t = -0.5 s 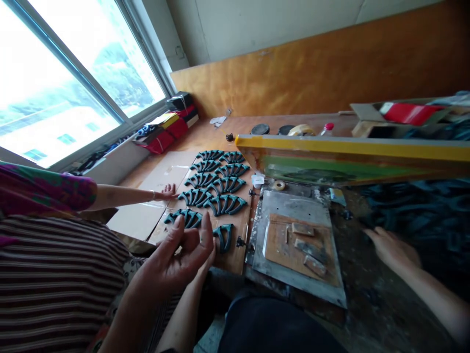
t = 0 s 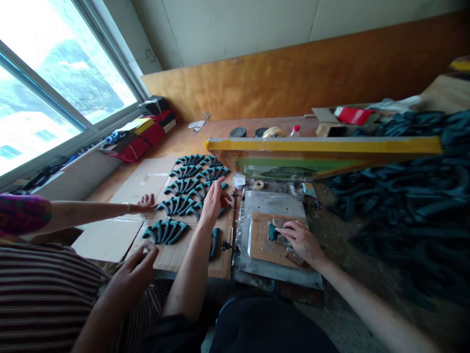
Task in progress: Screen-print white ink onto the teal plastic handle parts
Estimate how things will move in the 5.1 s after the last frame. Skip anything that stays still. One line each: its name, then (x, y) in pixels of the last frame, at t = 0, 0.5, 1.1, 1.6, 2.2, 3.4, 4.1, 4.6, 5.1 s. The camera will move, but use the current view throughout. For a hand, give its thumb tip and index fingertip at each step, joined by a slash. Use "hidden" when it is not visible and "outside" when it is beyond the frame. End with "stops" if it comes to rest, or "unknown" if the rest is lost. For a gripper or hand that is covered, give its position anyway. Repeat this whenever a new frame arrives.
screen printing frame with green mesh: (301, 160) (274, 235) (270, 233) (271, 236) (297, 160) (297, 160) (274, 235) (271, 233) (271, 233)
small squeegee: hidden (278, 194) (289, 239) (275, 202) hidden hidden (277, 193) (280, 238) (285, 228)
teal plastic handle: (278, 231) hidden hidden hidden (277, 229) (202, 248) (192, 248) stops
left hand: (209, 177)/(221, 176) (232, 221)/(233, 215) (234, 230)/(233, 221) (234, 227)/(230, 215) (227, 179)/(235, 182) (203, 230)/(203, 237) (228, 223)/(230, 218) (233, 232)/(230, 223) (233, 232)/(229, 222)
right hand: (284, 234)/(276, 230) (315, 203)/(313, 193) (296, 242)/(288, 246) (275, 207)/(270, 191) (284, 229)/(290, 233) (336, 226)/(345, 228) (313, 211)/(313, 209) (293, 238)/(284, 241) (285, 233)/(277, 230)

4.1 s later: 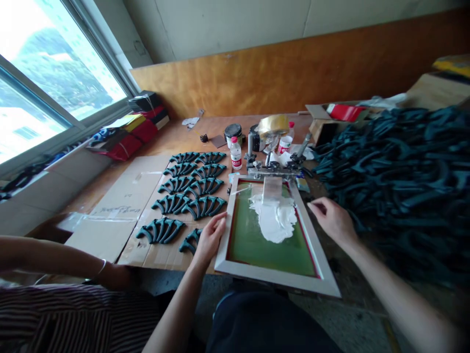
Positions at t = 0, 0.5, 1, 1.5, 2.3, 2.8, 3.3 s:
screen printing frame with green mesh: (270, 230) (267, 228) (267, 229) (298, 176) (289, 152) stops
small squeegee: (272, 189) (276, 233) (281, 223) (273, 157) hidden hidden hidden
teal plastic handle: hidden hidden hidden (278, 227) (175, 258) (181, 252) (182, 252)
left hand: (225, 220)/(226, 215) (230, 229)/(227, 220) (230, 229)/(226, 219) (210, 166)/(226, 172) (181, 252)/(187, 260) (189, 253)/(186, 262) (192, 251)/(182, 252)
right hand: (307, 205)/(307, 204) (288, 232)/(280, 236) (280, 228)/(273, 225) (299, 199)/(303, 201) (341, 203)/(336, 207) unknown

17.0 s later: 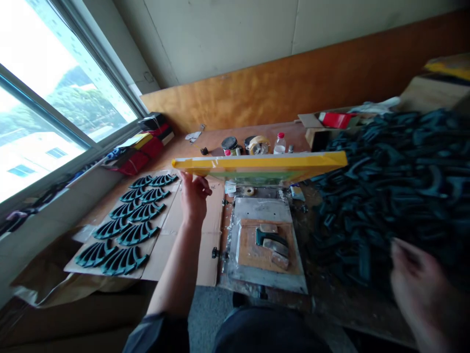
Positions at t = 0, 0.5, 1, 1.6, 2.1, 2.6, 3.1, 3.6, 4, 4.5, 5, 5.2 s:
screen printing frame with green mesh: (261, 171) (252, 242) (251, 240) (253, 240) (251, 242) (253, 171) (253, 171) (253, 171) (253, 171) (260, 174) (258, 241) (258, 239)
small squeegee: (264, 164) (264, 164) (269, 218) (258, 239) (258, 201) (258, 201) (258, 201) (258, 201) (258, 201) (258, 201) (258, 201) (257, 209)
teal plastic handle: (270, 236) hidden hidden hidden hidden (264, 231) (207, 237) (206, 245) (191, 245) stops
teal plastic handle: hidden hidden hidden hidden hidden hidden hidden (328, 234) (271, 238) (266, 237) hidden hidden
left hand: (184, 173)/(202, 172) (220, 241)/(219, 231) (221, 243)/(223, 234) (222, 242)/(222, 235) (210, 230)/(217, 227) (212, 199)/(221, 198) (210, 244)/(209, 250) (207, 233)/(206, 241) (206, 194)/(214, 199) (188, 173)/(203, 185) (214, 239)/(218, 231) (221, 245)/(219, 232)
right hand: (392, 251)/(394, 242) (268, 211)/(271, 193) (272, 220)/(272, 220) (271, 243)/(261, 244) (269, 191)/(271, 175) (272, 234)/(274, 238) (333, 239)/(322, 237) (335, 242)/(333, 237) (270, 238)/(274, 230) (271, 237)/(277, 236) (293, 213)/(295, 205) (263, 211)/(261, 198)

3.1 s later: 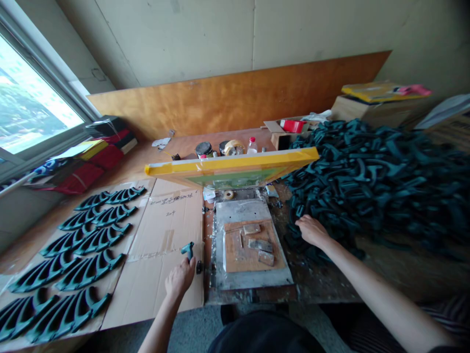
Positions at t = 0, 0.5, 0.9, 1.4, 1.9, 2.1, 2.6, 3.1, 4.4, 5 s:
screen printing frame with green mesh: (235, 171) (235, 171) (235, 171) (243, 174) (244, 244) (243, 241) (243, 241) (245, 244) (253, 167) hidden
small squeegee: (240, 203) (240, 203) (240, 203) (240, 203) (240, 203) (240, 210) (252, 232) (240, 204) hidden (241, 185)
teal plastic handle: (188, 251) (188, 261) (175, 264) (175, 264) (175, 264) (175, 264) (175, 264) (175, 264) (175, 264) hidden
teal plastic handle: hidden (301, 223) (256, 237) (250, 237) hidden hidden hidden hidden hidden hidden
left hand: (193, 258)/(192, 266) (188, 247)/(187, 257) (186, 203)/(195, 206) (165, 180)/(183, 192) (199, 252)/(201, 242) (206, 257)/(202, 243) (209, 257)/(205, 245) (200, 250)/(200, 240) unknown
right hand: (305, 227)/(296, 227) (307, 229)/(305, 225) (256, 238)/(257, 228) (255, 237)/(260, 234) (272, 209)/(273, 201) (245, 212)/(242, 199) (256, 239)/(255, 246) (241, 206)/(235, 191) (284, 228)/(276, 221) (268, 219)/(263, 214)

